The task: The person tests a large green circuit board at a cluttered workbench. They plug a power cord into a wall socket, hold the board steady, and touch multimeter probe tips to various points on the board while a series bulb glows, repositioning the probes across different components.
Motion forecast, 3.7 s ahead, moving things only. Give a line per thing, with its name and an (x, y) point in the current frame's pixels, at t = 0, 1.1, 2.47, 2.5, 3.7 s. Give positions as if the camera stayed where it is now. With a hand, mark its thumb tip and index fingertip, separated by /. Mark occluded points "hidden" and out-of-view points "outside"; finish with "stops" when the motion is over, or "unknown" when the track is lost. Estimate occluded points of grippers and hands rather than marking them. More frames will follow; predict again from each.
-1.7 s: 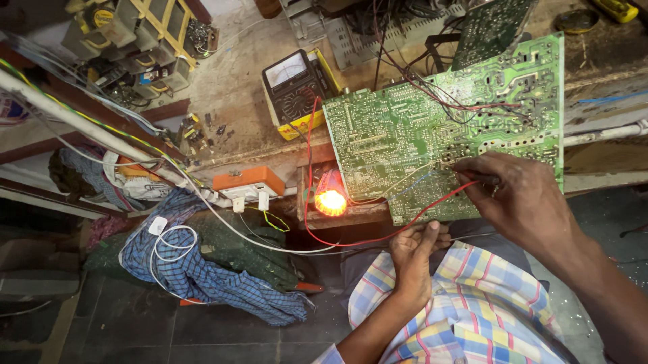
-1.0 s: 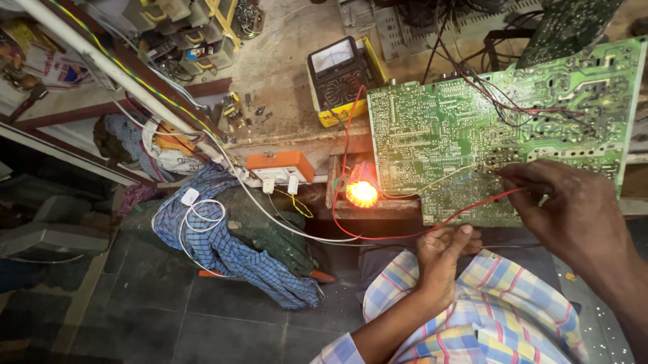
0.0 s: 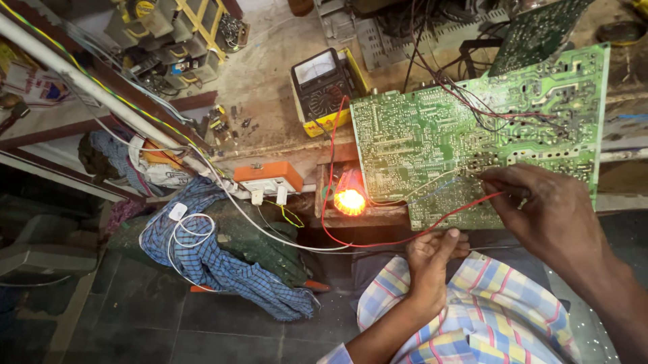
red multimeter probe: (506, 187) (607, 159) (590, 134) stops
right hand: (493, 193)/(484, 173) (579, 150)/(591, 132) (566, 130)/(570, 112) (565, 128)/(568, 113) (564, 126)/(572, 107)

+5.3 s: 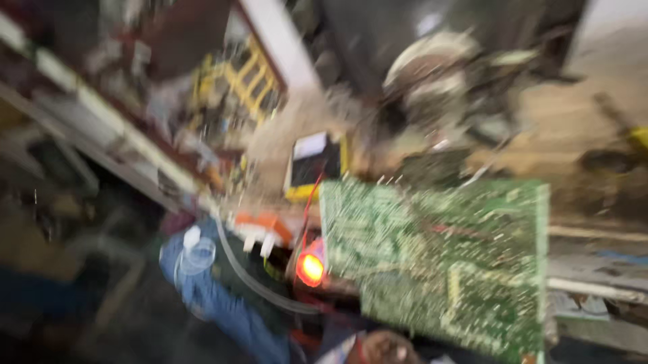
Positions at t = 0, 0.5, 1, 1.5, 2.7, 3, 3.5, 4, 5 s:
grey AV cable with RCA plugs: (255, 288) (255, 288) (255, 288) (255, 288) (255, 288) (258, 304) (261, 341) (203, 353) (193, 341)
left hand: (403, 344)/(407, 337) outside (314, 349)/(315, 349) (314, 333)/(298, 308) (342, 322)/(341, 307) (339, 311)/(344, 309) (306, 360)/outside (250, 361)/outside (262, 320)/(257, 289)

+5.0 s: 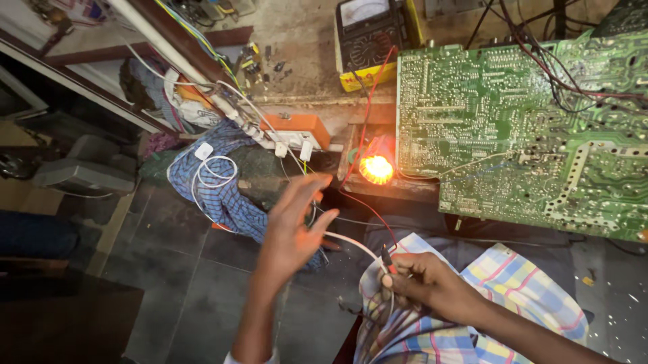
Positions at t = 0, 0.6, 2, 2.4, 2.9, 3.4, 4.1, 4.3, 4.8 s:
red multimeter probe: (391, 268) (394, 266) (402, 268) (410, 250) (421, 263) (479, 301) (417, 311) (417, 331) (447, 335)
grey AV cable with RCA plugs: (354, 243) (372, 238) (363, 234) (376, 250) (374, 238) (377, 241) (373, 262) (360, 267) (423, 294)
left hand: (341, 221)/(333, 189) (374, 172)/(359, 133) (338, 184)/(330, 186) (372, 334)/(371, 321) (300, 270)/(267, 267) (250, 268)/(264, 254) (308, 346)/(322, 335) (317, 351)/(328, 337) (399, 294)/(423, 263)
right hand: (385, 280)/(393, 293) (390, 279)/(397, 293) (399, 283)/(407, 297) (401, 269)/(397, 278) (413, 276)/(418, 291) (463, 294)/(464, 266) (394, 303)/(392, 293) (394, 323)/(386, 305) (423, 315)/(407, 279)

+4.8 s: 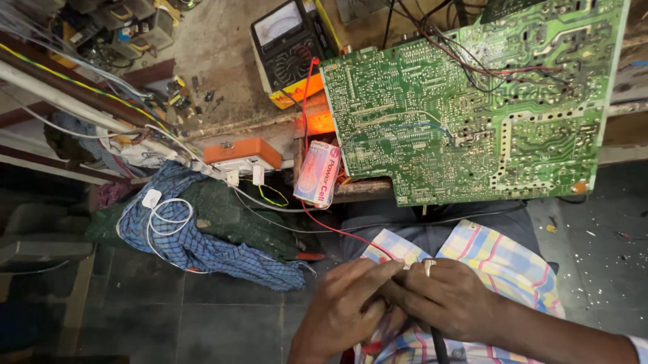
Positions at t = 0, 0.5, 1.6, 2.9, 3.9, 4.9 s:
red multimeter probe: (433, 329) (474, 308) (499, 181) (500, 165) (494, 174) (499, 164)
grey AV cable with RCA plugs: (390, 308) (380, 305) (336, 293) (324, 293) (317, 290) (315, 268)
left hand: (380, 298)/(394, 263) (391, 292)/(394, 266) (330, 268)/(316, 256) (334, 259)/(307, 248) (327, 259)/(305, 250) (324, 229)/(302, 216)
right hand: (407, 313)/(383, 282) (456, 306)/(433, 274) (487, 178)/(489, 163) (489, 169)/(490, 154) (484, 172)/(486, 158) (494, 175)/(492, 162)

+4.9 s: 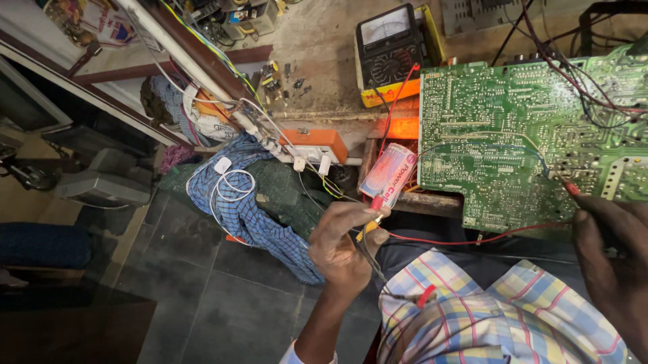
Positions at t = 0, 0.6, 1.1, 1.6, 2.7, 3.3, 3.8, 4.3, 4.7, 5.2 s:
grey AV cable with RCA plugs: (375, 265) (370, 257) (353, 264) (335, 246) (363, 176) (379, 146) (383, 137) stops
left hand: (390, 230)/(373, 213) (364, 226)/(354, 227) (345, 231)/(339, 221) (321, 126)/(305, 108) outside (510, 29)/(504, 29) (523, 38)/(515, 35) (524, 36)/(509, 44) (521, 38)/(513, 44) (514, 47)/(506, 49)
right hand: (582, 221)/(583, 207) (578, 219)/(577, 203) (577, 219)/(576, 197) (576, 215)/(580, 193) (574, 219)/(577, 198) (576, 225)/(572, 208) (577, 215)/(582, 192) stops

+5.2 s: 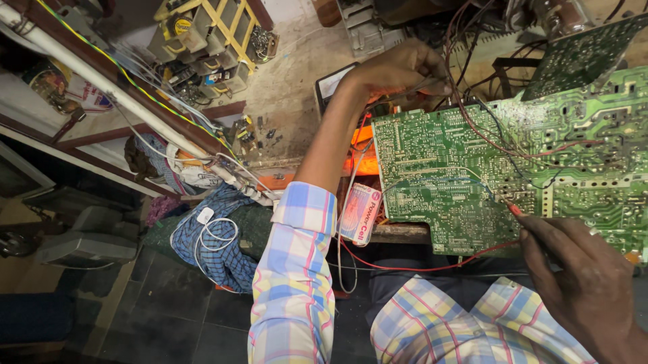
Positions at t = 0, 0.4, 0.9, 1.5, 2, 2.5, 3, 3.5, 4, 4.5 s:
left hand: (449, 94)/(444, 95) (449, 98)/(446, 95) (449, 99)/(444, 94) (451, 100)/(447, 96) (402, 63)/(411, 46) (363, 42)/(357, 26) (429, 71)/(431, 61) (464, 78)/(466, 66) (466, 81)/(466, 70) (469, 85)/(480, 56)

